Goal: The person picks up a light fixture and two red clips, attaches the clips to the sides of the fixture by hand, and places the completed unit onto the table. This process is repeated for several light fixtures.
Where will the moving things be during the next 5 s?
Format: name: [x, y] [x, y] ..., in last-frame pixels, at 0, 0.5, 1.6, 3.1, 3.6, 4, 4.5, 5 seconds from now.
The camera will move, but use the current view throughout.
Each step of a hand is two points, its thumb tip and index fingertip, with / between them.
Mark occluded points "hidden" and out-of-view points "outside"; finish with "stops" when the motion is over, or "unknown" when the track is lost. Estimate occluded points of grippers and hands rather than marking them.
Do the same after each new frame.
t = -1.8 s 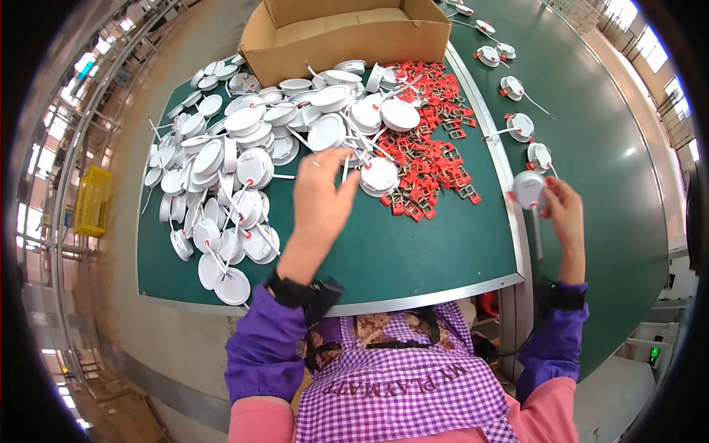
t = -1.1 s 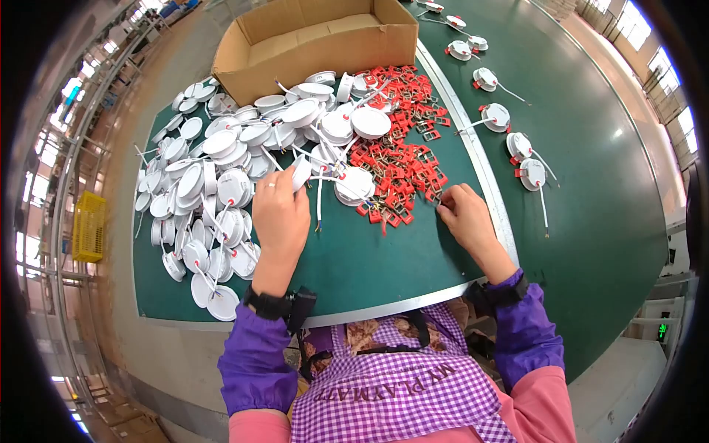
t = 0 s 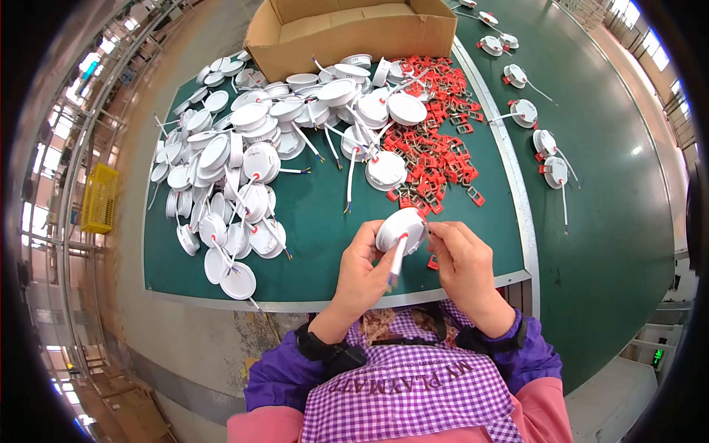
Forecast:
white round light fixture: [401, 231] [404, 230] [403, 238] [401, 244] [410, 260] [502, 201] [556, 172] [556, 172]
white round light fixture: [385, 169] [385, 169] [385, 169] [385, 169] [385, 169] [385, 169] [390, 174] [391, 220]
red spring clip: [423, 215] [425, 214] [429, 222] hidden hidden hidden [542, 172] [542, 172]
red spring clip: [433, 261] [433, 261] [433, 261] [422, 228] [443, 240] [523, 200] hidden hidden
red spring clip: [475, 196] [475, 196] [475, 196] [475, 196] [475, 196] [475, 196] [479, 194] [459, 203]
left hand: [403, 245]/[396, 227] [408, 245]/[400, 223] [404, 246]/[402, 227] [413, 251]/[407, 228] [423, 271]/[425, 245] [405, 202]/[390, 178] [379, 155]/[375, 160] [378, 213]/[377, 208]
right hand: [434, 238]/[432, 227] [430, 241]/[431, 228] [431, 239]/[429, 215] [436, 246]/[431, 235] [446, 260]/[445, 226] [524, 201]/[523, 187] [483, 199]/[485, 196] [471, 208]/[477, 207]

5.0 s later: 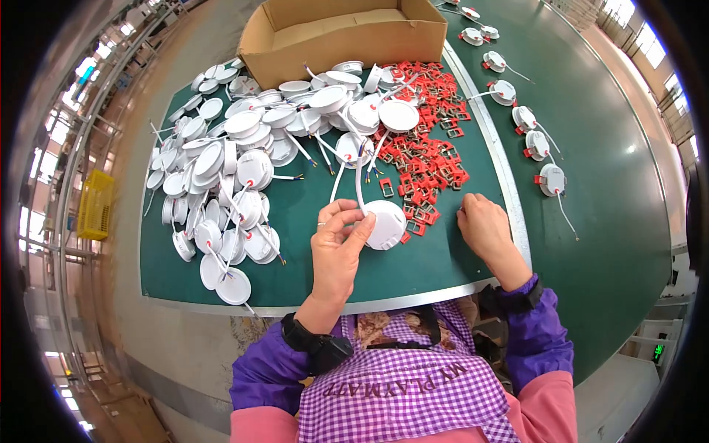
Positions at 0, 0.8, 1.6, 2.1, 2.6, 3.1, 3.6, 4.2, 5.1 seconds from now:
white round light fixture: [382, 225] [383, 241] [383, 249] [357, 256] [326, 245] [313, 252] [314, 264] [336, 259] [525, 192]
red spring clip: [450, 206] [402, 227] [406, 230] [380, 241] [346, 260] [330, 272] hidden hidden [507, 203]
red spring clip: hidden hidden hidden [394, 228] [393, 239] [391, 243] [395, 228] [375, 241] [547, 183]
left hand: [368, 218]/[368, 213] [398, 243]/[385, 220] [398, 254]/[391, 229] [373, 265]/[368, 241] [338, 253]/[332, 235] [320, 242]/[327, 230] [343, 255]/[343, 242] [385, 260]/[376, 248] [332, 182]/[311, 173]
right hand: [462, 212]/[469, 210] [415, 242]/[415, 233] [416, 251]/[422, 225] [395, 262]/[396, 239] [396, 249]/[398, 245] [399, 257]/[401, 252] [405, 234]/[407, 231] [398, 264]/[385, 251] [546, 188]/[544, 177]

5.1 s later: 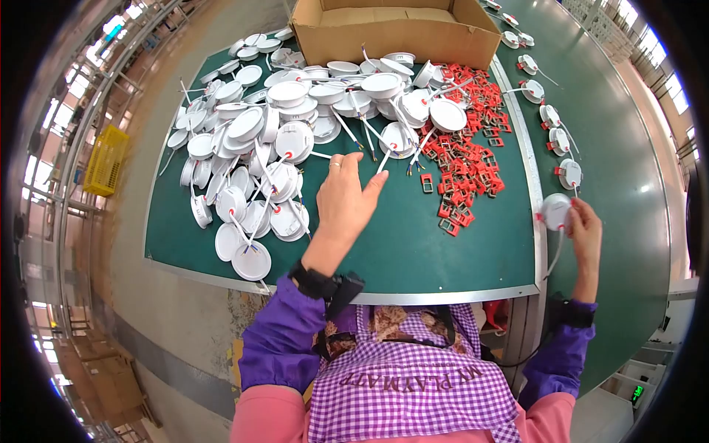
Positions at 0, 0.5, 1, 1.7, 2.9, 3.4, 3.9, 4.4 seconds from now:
white round light fixture: [556, 210] [565, 187] stops
white round light fixture: [399, 140] [399, 140] [384, 191] [427, 255] [414, 215] [411, 220] [394, 231] [386, 232]
red spring clip: [539, 217] [555, 186] stops
red spring clip: [449, 227] [449, 227] [445, 209] [429, 224] [439, 207] [439, 209] [419, 221] hidden
left hand: [379, 168]/[359, 155] [377, 180]/[363, 190] [370, 225]/[365, 234] [425, 253]/[418, 236] [417, 229]/[404, 216] [414, 235]/[402, 220] [395, 246]/[390, 229] [384, 247]/[378, 230]
right hand: [571, 210]/[570, 200] [473, 229]/[469, 222] [456, 239]/[448, 227] [439, 218]/[437, 212] [446, 226]/[446, 217] [441, 226]/[442, 218] [422, 234]/[422, 218] [425, 184]/[432, 177]

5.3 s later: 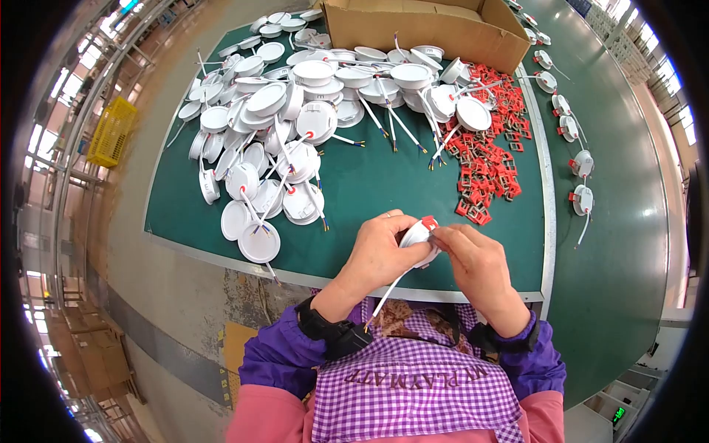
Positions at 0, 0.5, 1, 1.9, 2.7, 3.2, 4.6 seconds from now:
white round light fixture: [419, 241] [422, 246] [428, 236] [466, 265] [610, 223] stops
white round light fixture: [241, 181] [241, 181] [241, 181] [241, 181] [261, 171] [320, 173] [447, 221]
white round light fixture: [258, 241] [258, 241] [258, 241] [258, 241] [293, 225] [360, 231] [344, 235]
white round light fixture: [302, 203] [302, 203] [302, 203] [302, 203] [318, 198] [392, 208] [418, 210]
white round light fixture: [298, 162] [298, 162] [298, 162] [298, 162] [314, 156] [359, 152] [368, 151]
white round light fixture: [236, 220] [236, 220] [236, 220] [236, 220] [262, 213] [275, 197] [275, 197]
red spring clip: [430, 225] [432, 226] [441, 225] [474, 244] hidden hidden hidden
left hand: [425, 246]/[423, 234] [434, 252]/[430, 241] [437, 246]/[432, 235] [467, 276]/[467, 258] [243, 180]/[223, 166] [356, 206]/[313, 177] [445, 229]/[442, 213]
right hand: [448, 245]/[438, 231] [454, 250]/[443, 233] [460, 252]/[451, 232] [480, 265]/[476, 238] [547, 217]/[553, 203] [474, 224]/[479, 219] [477, 234]/[482, 224]

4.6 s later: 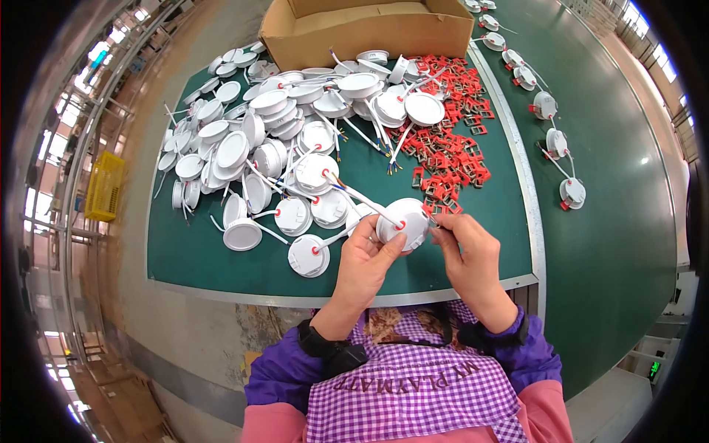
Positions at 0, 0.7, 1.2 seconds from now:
white round light fixture: [403, 225] [411, 246] [402, 257]
red spring clip: [430, 216] [438, 235] [429, 245]
left hand: [401, 233]/[399, 217] [409, 261]/[406, 233] [408, 267]/[405, 245]
right hand: [437, 232]/[440, 221] [436, 253]/[440, 225] [429, 259]/[430, 239]

